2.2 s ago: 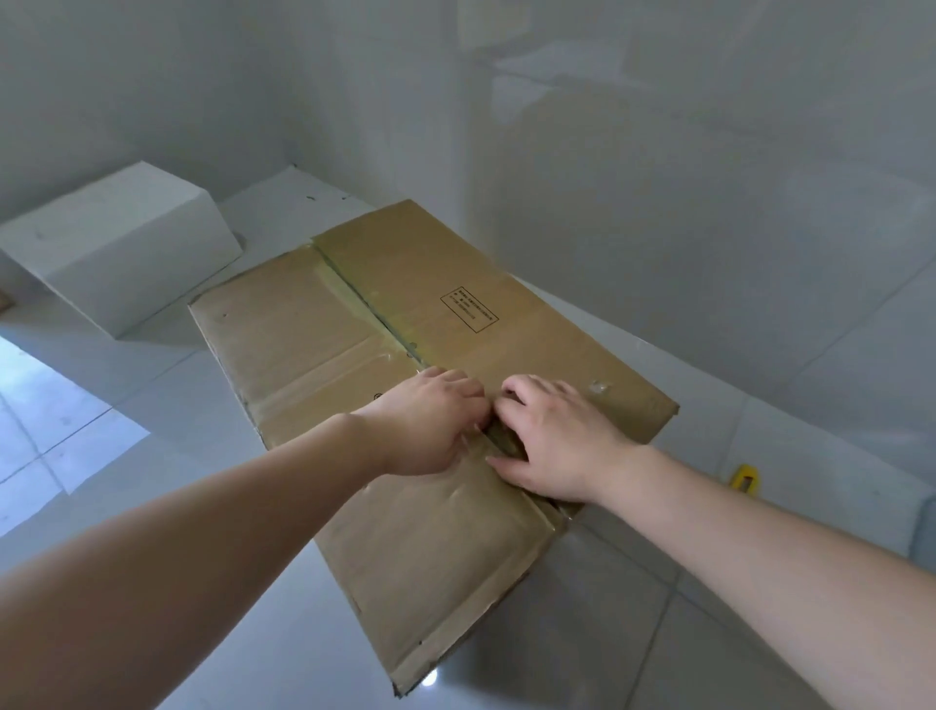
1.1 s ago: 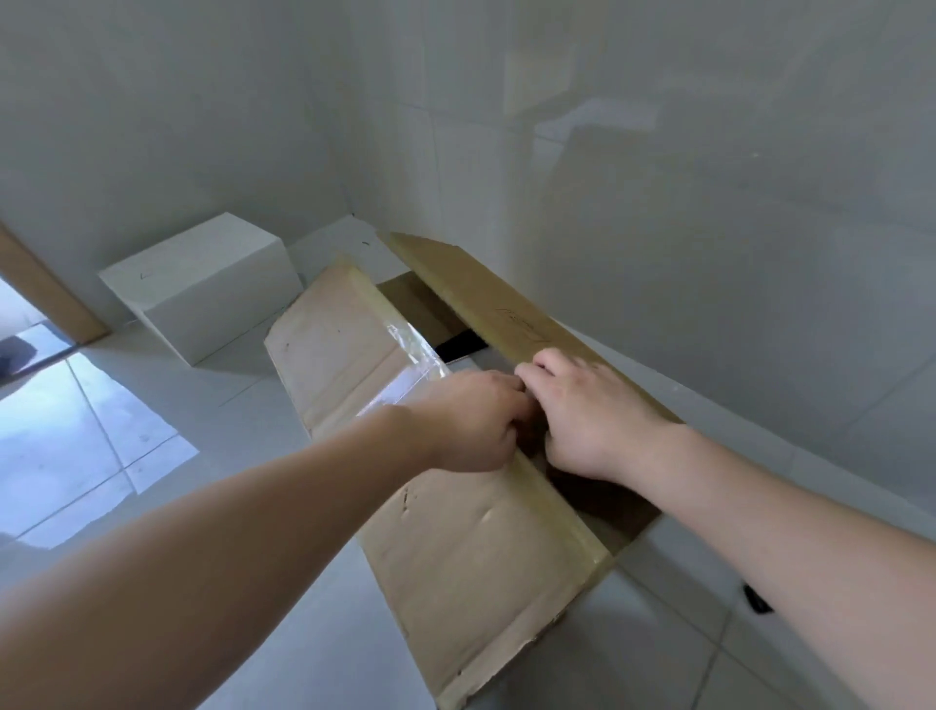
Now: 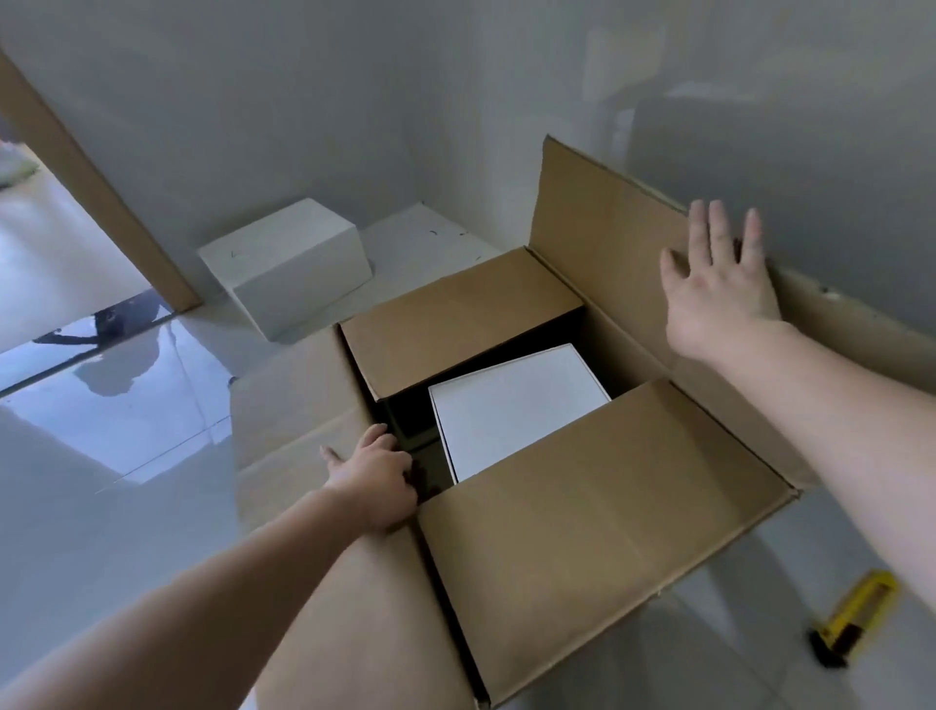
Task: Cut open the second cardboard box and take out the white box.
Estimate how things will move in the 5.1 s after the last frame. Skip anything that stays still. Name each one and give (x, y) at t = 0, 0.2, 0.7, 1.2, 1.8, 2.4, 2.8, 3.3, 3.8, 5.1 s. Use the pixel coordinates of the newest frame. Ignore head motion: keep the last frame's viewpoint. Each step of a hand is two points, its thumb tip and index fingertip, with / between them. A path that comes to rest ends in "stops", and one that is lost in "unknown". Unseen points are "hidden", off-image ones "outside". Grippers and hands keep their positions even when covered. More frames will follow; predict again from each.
brown cardboard box: (526, 447) (520, 446) (494, 477) (483, 476) (473, 519) (491, 532) (486, 523) (484, 522) (460, 478) (453, 446)
left hand: (410, 486)/(412, 484) (386, 493)/(410, 455) (326, 504)/(339, 456) (379, 444)/(389, 420) (506, 494)/(510, 483) outside/(576, 669) (588, 686)/(549, 661) (468, 449)/(459, 446) (426, 413)/(414, 373) (384, 313)/(374, 297)
right hand: (681, 292)/(669, 242) (647, 322)/(653, 275) (567, 393)/(597, 343) (557, 414)/(556, 350) (603, 571)/(581, 463) outside/(606, 622) (593, 664)/(603, 600) (512, 465)/(531, 444) (488, 419)/(512, 411) (426, 332)/(438, 295)

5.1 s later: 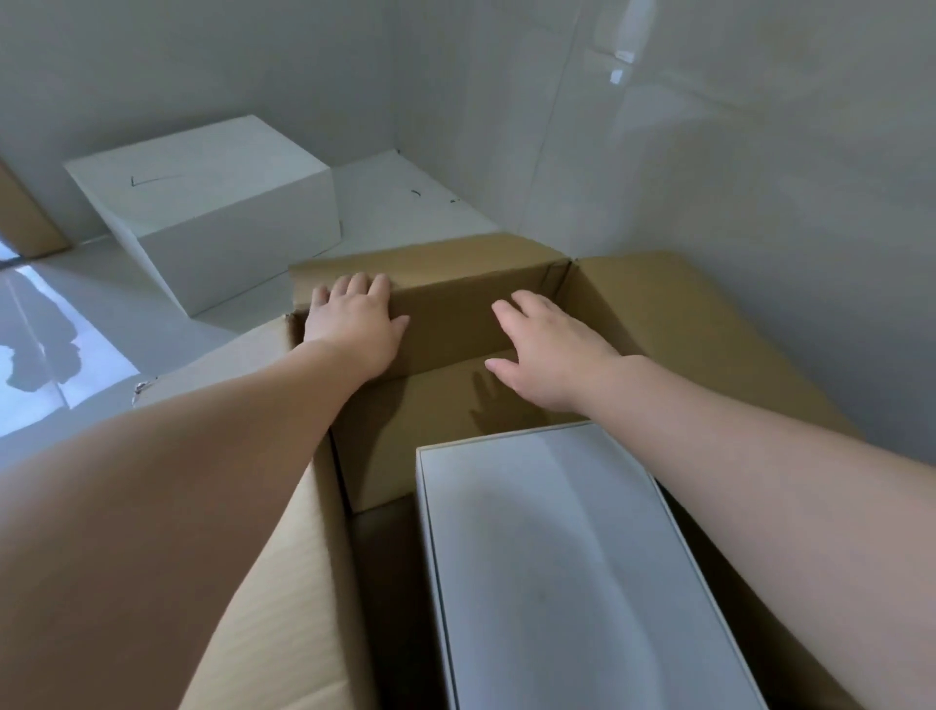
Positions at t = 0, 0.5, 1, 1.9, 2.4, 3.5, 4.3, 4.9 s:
brown cardboard box: (512, 512) (619, 602) stops
plain white box: (578, 586) (581, 635) (571, 621) outside outside (222, 108) (198, 80) (356, 69)
white box with red logo: (212, 209) (212, 209) (212, 209) (212, 209) (212, 209) hidden (171, 259) (301, 191)
left hand: (402, 308)/(383, 282) (406, 532)/(425, 552) (435, 563)/(464, 566) outside outside (181, 22)/(170, 49) (110, 189)/(150, 220) (278, 150)/(283, 174)
right hand: (487, 351)/(497, 296) (632, 546)/(657, 496) (646, 569)/(660, 542) unknown

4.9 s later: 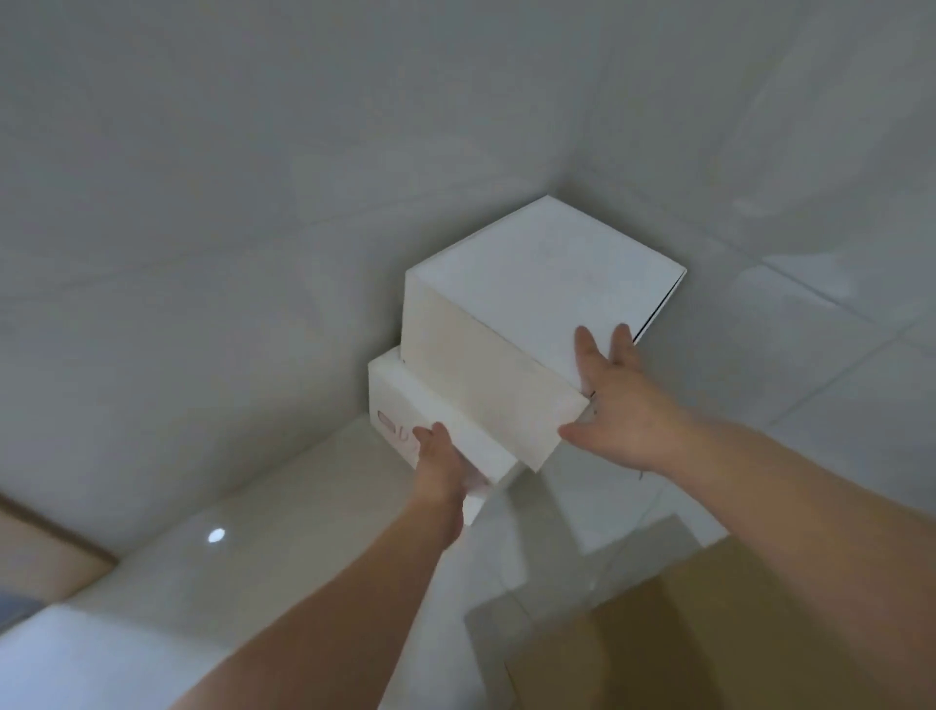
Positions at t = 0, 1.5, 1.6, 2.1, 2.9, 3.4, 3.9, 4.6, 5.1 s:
brown cardboard box: (717, 651) (717, 651) (717, 651) (717, 651) (717, 651) outside outside outside outside
plain white box: (538, 307) (528, 292) stops
white box with red logo: (431, 432) (493, 406) (512, 404) (643, 531) stops
left hand: (434, 422)/(422, 430) (529, 431)/(442, 385) (525, 439)/(444, 390) (692, 665)/(629, 585) unknown
right hand: (556, 427)/(576, 323) (600, 401)/(623, 313) (708, 435)/(732, 345) outside unknown

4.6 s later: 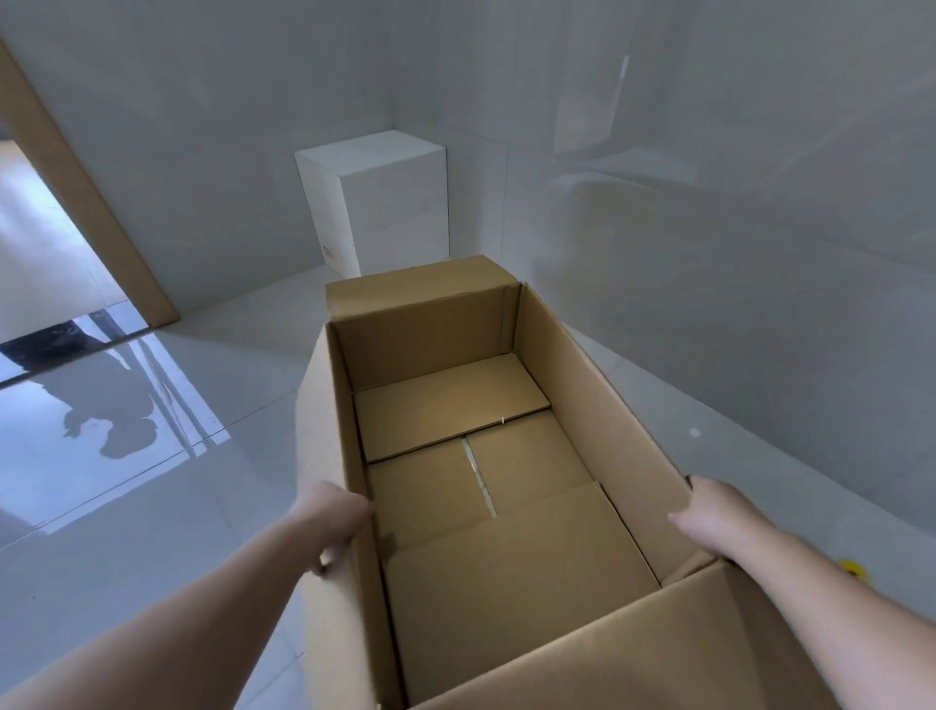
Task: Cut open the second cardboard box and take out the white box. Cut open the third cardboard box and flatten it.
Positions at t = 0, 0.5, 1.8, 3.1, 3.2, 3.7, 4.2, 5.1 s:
brown cardboard box: (490, 505) (594, 416) (658, 171) (452, 484) (447, 502) (436, 500) (436, 493) (410, 490)
left hand: (368, 503)/(351, 520) (453, 451)/(450, 452) outside (269, 410)/(289, 457) (289, 486)/(261, 522) (258, 480)/(204, 503) (301, 469)/(247, 443) (754, 544)/(745, 522)
right hand: (672, 513)/(684, 493) (822, 332)/(820, 330) outside (442, 645)/(456, 518) (465, 621)/(476, 515) (479, 596)/(485, 506) (470, 593)/(472, 501) (899, 639)/(920, 662)

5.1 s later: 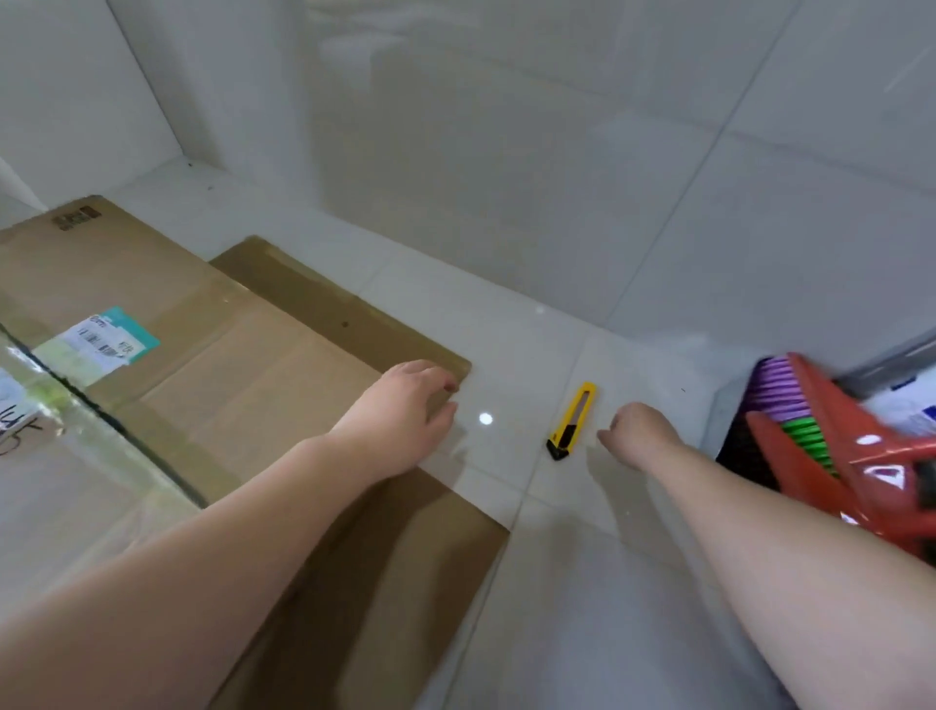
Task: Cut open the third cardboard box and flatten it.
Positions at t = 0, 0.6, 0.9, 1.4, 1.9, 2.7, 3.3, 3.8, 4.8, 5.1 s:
brown cardboard box: (161, 439) (161, 439) (161, 439) (161, 439) (161, 439) (112, 451) (165, 399) (171, 391) (190, 366) (184, 372)
yellow utility knife: (572, 420) (574, 408) (528, 338) (181, 310) (103, 380) (308, 417) (440, 412) (422, 403) (418, 437) (414, 451)
left hand: (452, 396)/(454, 378) (449, 414)/(463, 411) (413, 359)/(432, 363) (126, 229)/(215, 244) (74, 300)/(173, 330) (186, 595)/(140, 600) (306, 470)/(290, 491) (322, 454)/(309, 471) (324, 412)/(289, 443) (328, 467)/(274, 491)
right hand: (601, 434)/(615, 446) (568, 441)/(585, 429) (525, 378)/(525, 376) (196, 320)/(180, 362) (102, 378)/(63, 391) (314, 409)/(312, 424) (449, 395)/(430, 413) (427, 391)/(411, 401) (419, 424)/(408, 440) (416, 438)/(404, 455)

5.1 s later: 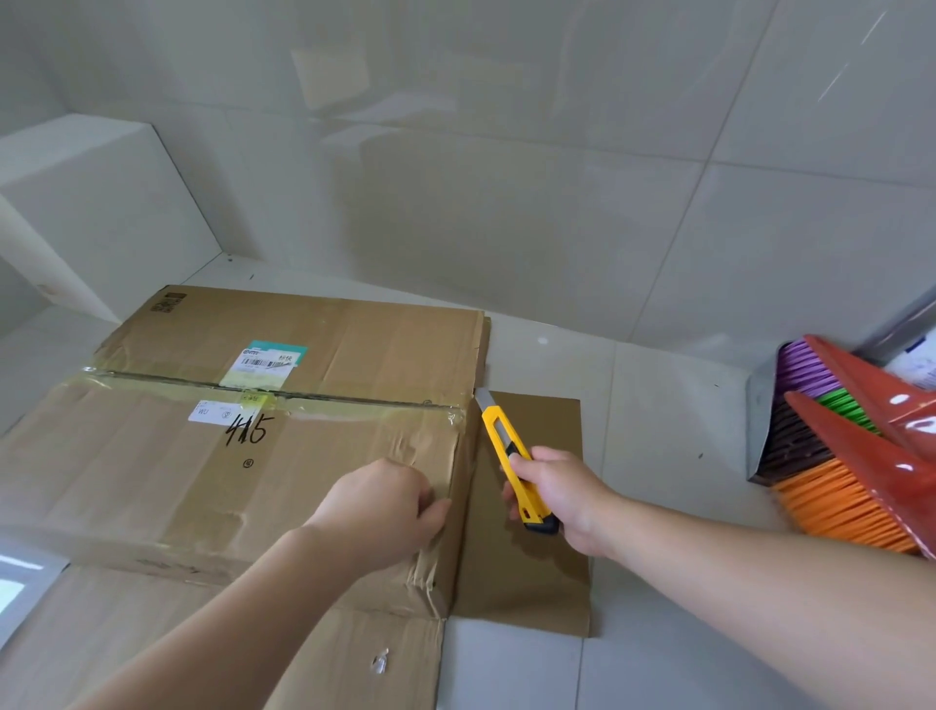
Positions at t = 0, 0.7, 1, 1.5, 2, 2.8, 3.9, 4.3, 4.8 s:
brown cardboard box: (271, 439) (271, 437) (270, 437) (274, 434) (275, 432) (278, 429) (265, 442) (269, 444) (277, 479)
yellow utility knife: (516, 464) (510, 480) (512, 485) (515, 494) (520, 500) (521, 495) (564, 416) (549, 427) (450, 440)
left hand: (445, 491)/(405, 519) (448, 490)/(430, 513) (446, 489)/(428, 511) (450, 483)/(433, 505) (453, 476)/(437, 498) (452, 466)/(437, 488) (446, 491)/(426, 514) (456, 490)/(427, 515) (239, 466)/(235, 465)
right hand: (510, 456)/(502, 473) (505, 467)/(497, 490) (504, 473)/(502, 496) (508, 482)/(506, 504) (510, 489)/(507, 508) (509, 491)/(512, 508) (554, 410)/(554, 428) (539, 425)/(538, 440) (437, 451)/(460, 463)

